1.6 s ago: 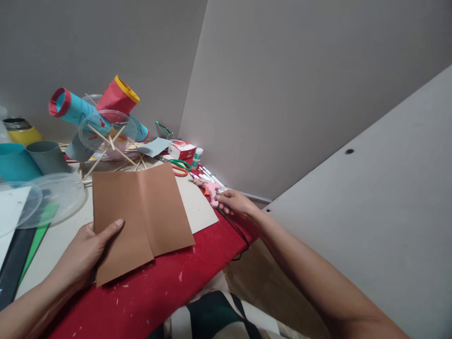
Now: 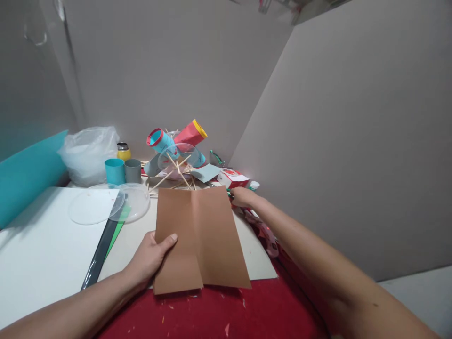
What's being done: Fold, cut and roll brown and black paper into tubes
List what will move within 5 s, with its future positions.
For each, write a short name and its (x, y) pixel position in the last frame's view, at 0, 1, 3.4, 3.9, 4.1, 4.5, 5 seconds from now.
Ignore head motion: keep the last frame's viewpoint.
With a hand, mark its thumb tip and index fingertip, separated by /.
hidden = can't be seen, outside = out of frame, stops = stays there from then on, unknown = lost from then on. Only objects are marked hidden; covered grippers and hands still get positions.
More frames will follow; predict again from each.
folded brown paper sheet: (198, 238) (188, 214) (219, 253) (218, 253) (219, 253) (228, 244) (232, 244)
large scissors with orange and green handles: (230, 195) (291, 272) hidden hidden (296, 292) (316, 288) (323, 296)
left hand: (183, 236)/(182, 230) (170, 224)/(168, 216) (173, 227)/(171, 225) (173, 225)/(171, 226) (174, 225)/(172, 225) (179, 228)/(174, 229) (195, 247)/(188, 254)
right hand: (228, 200)/(229, 196) (245, 244)/(256, 259) unknown

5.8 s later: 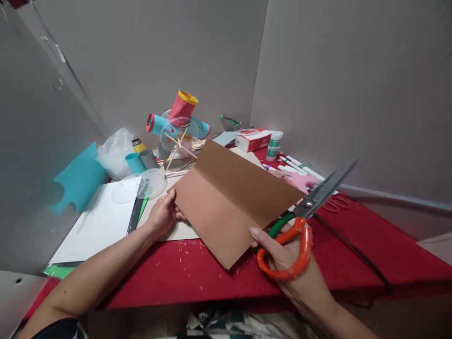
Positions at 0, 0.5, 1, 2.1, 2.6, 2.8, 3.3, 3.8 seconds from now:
folded brown paper sheet: (232, 200) (230, 197) (214, 196) (183, 170) (182, 169) (201, 197) (214, 211) (221, 208)
large scissors with orange and green handles: (300, 220) (298, 221) (274, 229) hidden hidden hidden (217, 274) (219, 272)
left hand: (177, 189)/(182, 195) (203, 214)/(205, 220) (199, 215)/(197, 205) (169, 190)/(167, 181) (166, 190)/(166, 180) (188, 208)/(189, 202) (206, 221)/(205, 216) (181, 201)/(179, 200)
right hand: (250, 227)/(263, 236) (249, 226)/(260, 237) (226, 231)/(229, 247) unknown

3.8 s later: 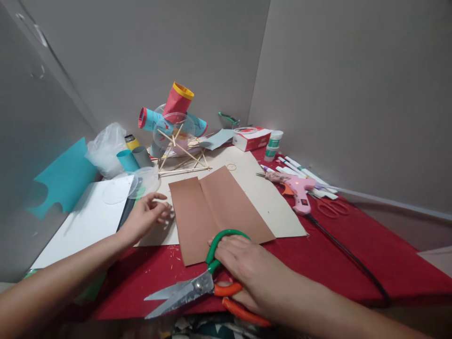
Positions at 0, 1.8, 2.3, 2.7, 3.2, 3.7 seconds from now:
large scissors with orange and green handles: (210, 282) hidden (219, 274) (222, 279) (218, 280) (218, 280)
left hand: (173, 204)/(171, 203) (207, 223)/(209, 199) unknown

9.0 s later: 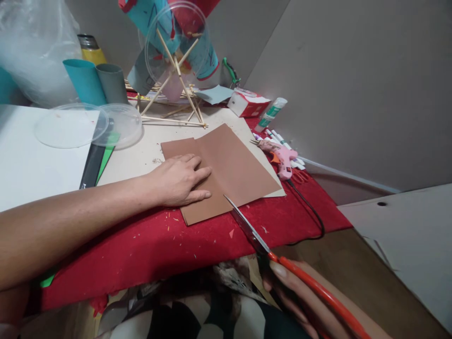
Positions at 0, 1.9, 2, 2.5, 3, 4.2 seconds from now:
folded brown paper sheet: (215, 171) (220, 163) (220, 163) (218, 163) (219, 162) (238, 165)
large scissors with orange and green handles: (272, 256) (287, 252) (284, 249) (270, 240) (265, 236) (272, 238)
left hand: (209, 195)/(207, 173) (203, 201)/(217, 194) (202, 202)/(214, 193) (203, 205)/(216, 195) (205, 204)/(217, 193) (215, 216)/(230, 203)
right hand: (267, 261)/(264, 293) (296, 257)/(290, 294) (290, 251)/(280, 287) (277, 236)/(262, 274) (269, 234)/(255, 272) (274, 236)/(259, 273)

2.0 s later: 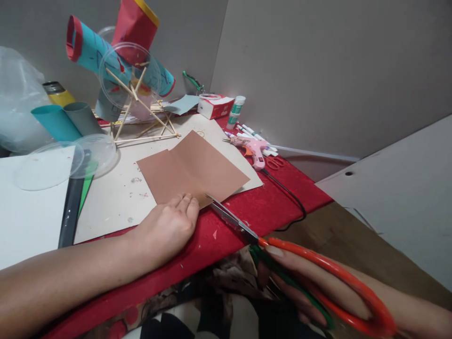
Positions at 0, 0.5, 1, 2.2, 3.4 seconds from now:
folded brown paper sheet: (192, 173) (190, 173) (191, 172) (204, 173) (210, 181)
large scissors with orange and green handles: (260, 243) (245, 237) (241, 234) (246, 235) (253, 225)
left hand: (182, 213)/(194, 202) (184, 215)/(196, 203) (184, 215)/(196, 201) (191, 225)/(205, 209) (163, 165)/(156, 162)
right hand: (262, 244)/(263, 282) (247, 232)/(245, 272) (242, 231)/(239, 272) (243, 234)/(242, 272) (255, 222)/(254, 266)

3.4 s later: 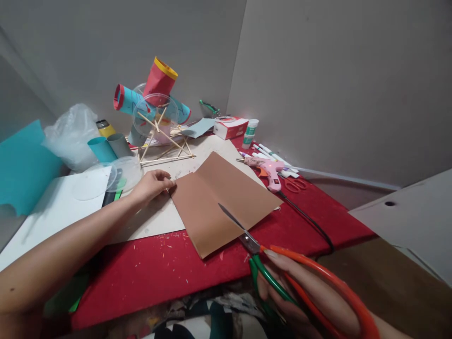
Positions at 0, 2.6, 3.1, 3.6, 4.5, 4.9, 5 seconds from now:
folded brown paper sheet: (220, 201) (237, 171) (233, 174) (216, 247) (209, 255) stops
large scissors with orange and green handles: (258, 250) (298, 217) (307, 222) (366, 199) (200, 184) (202, 184) (204, 183)
left hand: (178, 184)/(172, 180) (179, 158)/(171, 160) (206, 185)/(206, 181) (185, 221)/(189, 216) (195, 237)/(199, 244) (192, 225)/(199, 240) (192, 226)/(200, 240)
right hand: (260, 247)/(257, 292) (253, 213)/(255, 207) (250, 221)/(254, 214) (299, 176)/(307, 178) (197, 208)/(204, 196) stops

